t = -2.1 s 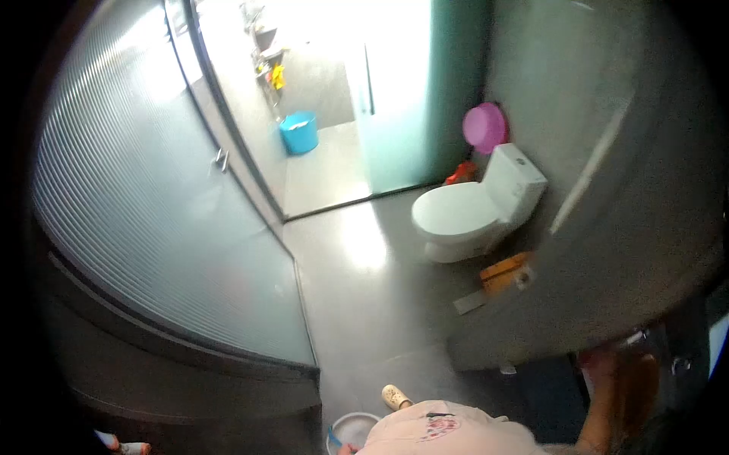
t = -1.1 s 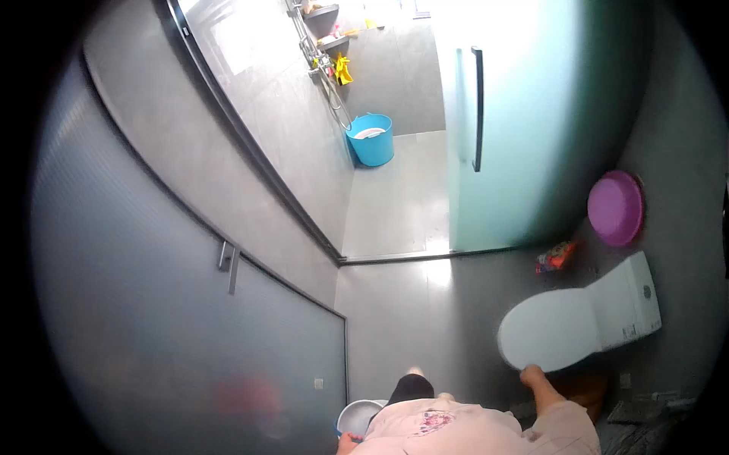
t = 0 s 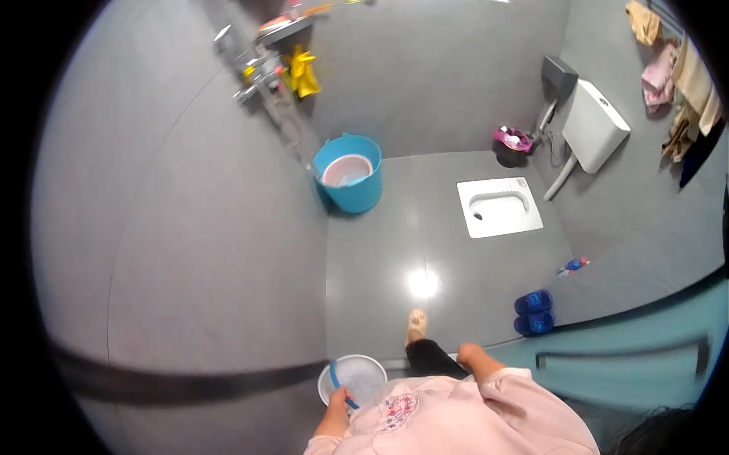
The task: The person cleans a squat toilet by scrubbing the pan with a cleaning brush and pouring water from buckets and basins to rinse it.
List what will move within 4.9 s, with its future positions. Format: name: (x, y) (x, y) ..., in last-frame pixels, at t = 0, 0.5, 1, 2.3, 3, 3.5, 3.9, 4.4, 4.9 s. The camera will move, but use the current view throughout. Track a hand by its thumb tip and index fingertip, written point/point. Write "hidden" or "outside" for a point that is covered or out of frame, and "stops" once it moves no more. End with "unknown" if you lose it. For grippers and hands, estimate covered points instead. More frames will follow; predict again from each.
white bucket with blue handle: (353, 381) (394, 257) (434, 182) (461, 169) (459, 179) (459, 180) (459, 177) (457, 181) (454, 190)
long white cleaning brush with grey head: (546, 119) (546, 119) (546, 119) (546, 119) (546, 119) (551, 115) (551, 117) (535, 134) (491, 193)
left hand: (348, 388)/(347, 390) (387, 263)/(387, 266) (430, 182)/(429, 184) (456, 172)/(456, 172) (444, 175)/(441, 176) (443, 176)/(441, 176) (444, 175)/(442, 174) (441, 177)/(436, 178) (437, 184)/(432, 186)
right hand: (460, 358)/(460, 355) (488, 311)/(488, 312) (485, 320)/(485, 326) (515, 216)/(516, 222) (553, 104)/(554, 107) (557, 104)/(557, 106) (557, 105)/(556, 105) (544, 119)/(541, 124) (500, 181)/(498, 184)

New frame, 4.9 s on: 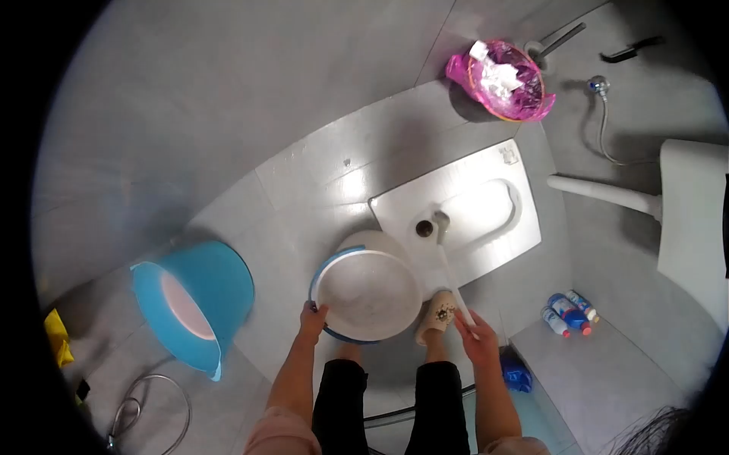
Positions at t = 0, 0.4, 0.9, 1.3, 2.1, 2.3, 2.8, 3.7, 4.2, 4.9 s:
white bucket with blue handle: (367, 291) (366, 291) (366, 291) (388, 286) (410, 270) (407, 269) (411, 274) (419, 266) (418, 262) (413, 266)
long white cleaning brush with grey head: (452, 279) (414, 244) (412, 251) (426, 240) (467, 224) (476, 220) (452, 227) (526, 239) (537, 238) (541, 240)
left hand: (326, 307)/(318, 301) (327, 307)/(325, 299) (327, 307)/(323, 297) (348, 308)/(344, 300) (376, 303)/(371, 292) (375, 308)/(369, 295) (384, 311)/(373, 296) (389, 297)/(378, 281) (385, 296)/(374, 278) (379, 296)/(369, 280)
right hand: (477, 329)/(471, 311) (433, 284)/(434, 272) (432, 285)/(432, 272) (447, 284)/(449, 270) (451, 284)/(451, 275) (477, 266)/(479, 258) (476, 258)/(480, 248) (532, 272)/(536, 275) (543, 273)/(544, 276) (543, 278)/(541, 286)

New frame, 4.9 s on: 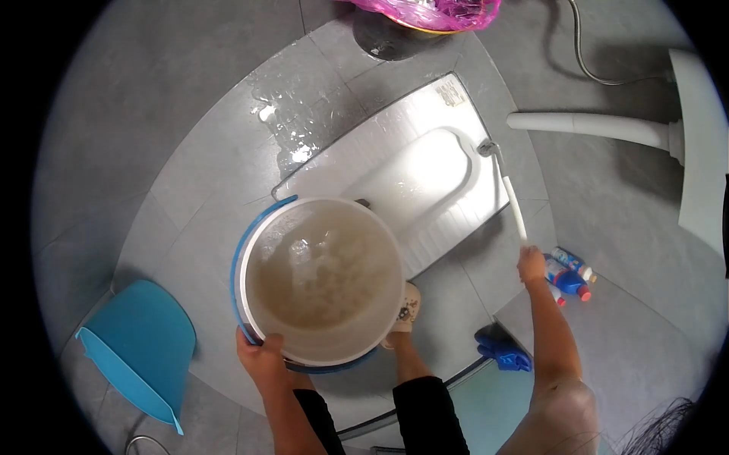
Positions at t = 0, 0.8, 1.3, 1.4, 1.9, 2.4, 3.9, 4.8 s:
white bucket with blue handle: (320, 282) (352, 291) (320, 303) (322, 302) (306, 312) (263, 324) (268, 318) (270, 319)
long white cleaning brush with grey head: (511, 198) (463, 253) (458, 281) (462, 268) (424, 318) (413, 319) (450, 312) (406, 323)
left hand: (276, 338)/(261, 315) (311, 348)/(300, 327) (273, 349)/(261, 328) (277, 351)/(264, 329) (261, 358)/(250, 337) (226, 368)/(211, 348) (233, 364)/(217, 346) (236, 366)/(219, 347)
right hand: (522, 247)/(522, 258) (463, 306)/(468, 314) (458, 327)/(457, 337) (460, 322)/(459, 335) (436, 352)/(443, 358) (446, 352)/(456, 354) (449, 361)/(453, 366) (430, 371)/(438, 376)

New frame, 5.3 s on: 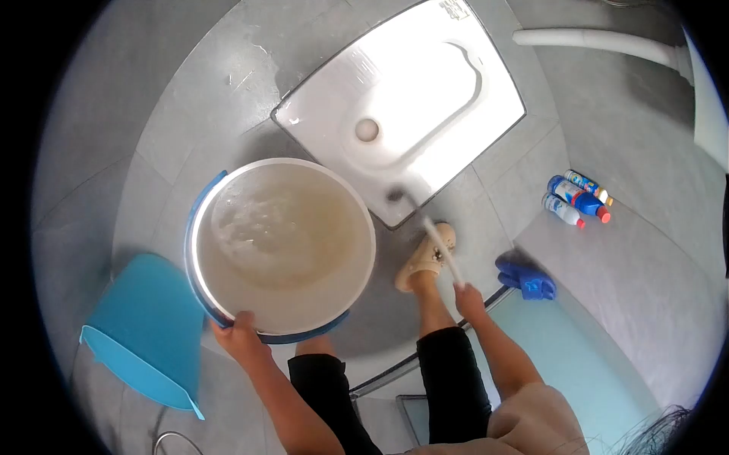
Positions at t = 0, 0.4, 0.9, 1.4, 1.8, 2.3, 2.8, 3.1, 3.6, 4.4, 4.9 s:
white bucket with blue handle: (282, 249) (283, 249) (293, 243) (316, 239) (345, 227) (330, 226) (367, 220) (357, 214) (324, 211) (314, 210) (323, 205)
long white cleaning brush with grey head: (434, 233) (455, 211) (465, 218) (456, 233) (447, 235) (460, 213) (452, 205) (447, 193) (479, 162) (498, 158) (449, 166)
left hand: (246, 316)/(223, 295) (250, 317)/(227, 298) (258, 314)/(232, 294) (275, 312)/(258, 299) (324, 301)/(310, 297) (293, 305)/(267, 285) (334, 294)/(316, 277) (318, 289)/(297, 269) (291, 289)/(269, 273) (280, 288)/(259, 274) (285, 282)/(266, 268)
right hand: (457, 286)/(463, 293) (472, 268)/(475, 278) (476, 271)/(483, 275) (466, 278)/(468, 292) (452, 277)/(452, 287) (456, 272)/(458, 273) (460, 268)/(463, 256) (465, 238)/(469, 246) (513, 206)/(516, 206) (498, 225)/(503, 233) (505, 203)/(508, 198)

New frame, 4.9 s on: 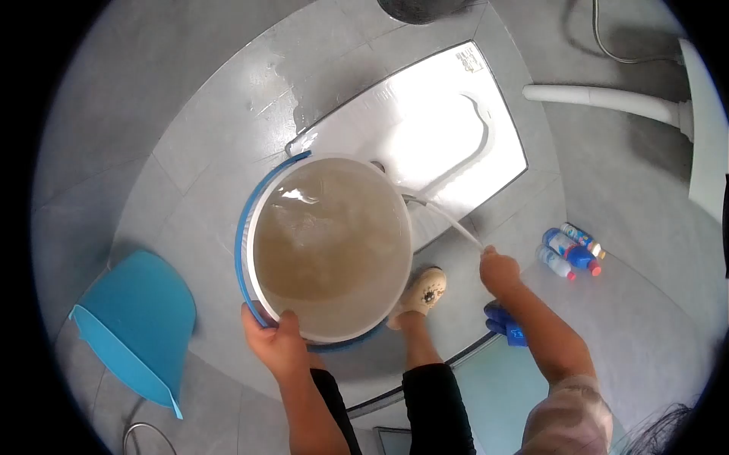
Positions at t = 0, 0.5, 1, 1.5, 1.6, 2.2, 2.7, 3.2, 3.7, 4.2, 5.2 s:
white bucket with blue handle: (327, 250) (320, 250) (320, 248) (307, 253) (303, 256) (297, 260) (297, 259) (295, 259) (291, 259) (294, 260) (262, 281)
long white cleaning brush with grey head: (447, 217) (456, 204) (467, 192) (439, 228) (448, 213) (435, 240) (396, 261) (401, 264) (401, 245) (406, 183) (361, 243)
left hand: (286, 313)/(270, 298) (278, 314)/(264, 301) (275, 311)/(260, 294) (260, 310)/(245, 292) (256, 310)/(242, 293) (251, 302)/(236, 291) (252, 300)/(239, 287) (253, 300)/(238, 286) (254, 299)/(237, 286) (252, 305)/(237, 286) (221, 334)/(204, 314)
right hand: (496, 257)/(499, 253) (494, 247)/(498, 241) (503, 245)/(509, 236) (482, 261)/(485, 252) (484, 254)/(489, 247) (446, 306)/(454, 300) (417, 322)/(423, 321) (414, 321)/(415, 325) (414, 303)/(420, 306) (385, 248)/(375, 254) (377, 289)/(375, 306)

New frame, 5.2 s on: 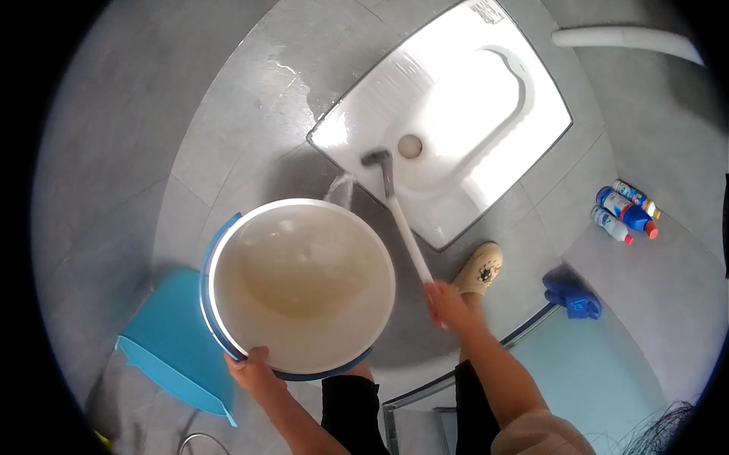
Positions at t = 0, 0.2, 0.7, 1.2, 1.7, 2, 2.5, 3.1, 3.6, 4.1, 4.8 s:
white bucket with blue handle: (300, 289) (305, 285) (305, 279) (301, 282) (304, 282) (307, 282) (319, 277) (342, 273) stops
long white cleaning brush with grey head: (404, 229) (399, 232) (409, 201) (423, 234) (422, 204) (430, 213) (436, 255) (430, 249) (443, 259) (471, 254) (485, 232)
left hand: (261, 351)/(241, 332) (268, 349)/(248, 331) (274, 347)/(251, 327) (267, 351)/(248, 328) (269, 350)/(253, 329) (269, 350)/(254, 330) (280, 349)/(259, 326) (287, 341)/(269, 319) stops
right hand: (428, 279)/(427, 297) (422, 282)/(424, 302) (430, 267)/(430, 288) (443, 280)/(443, 300) (441, 262)/(439, 280) (457, 276)/(456, 289) (459, 294)/(462, 300) (461, 300)/(463, 305) (470, 304)/(471, 304) (491, 302)/(490, 309) (512, 292)/(517, 271)

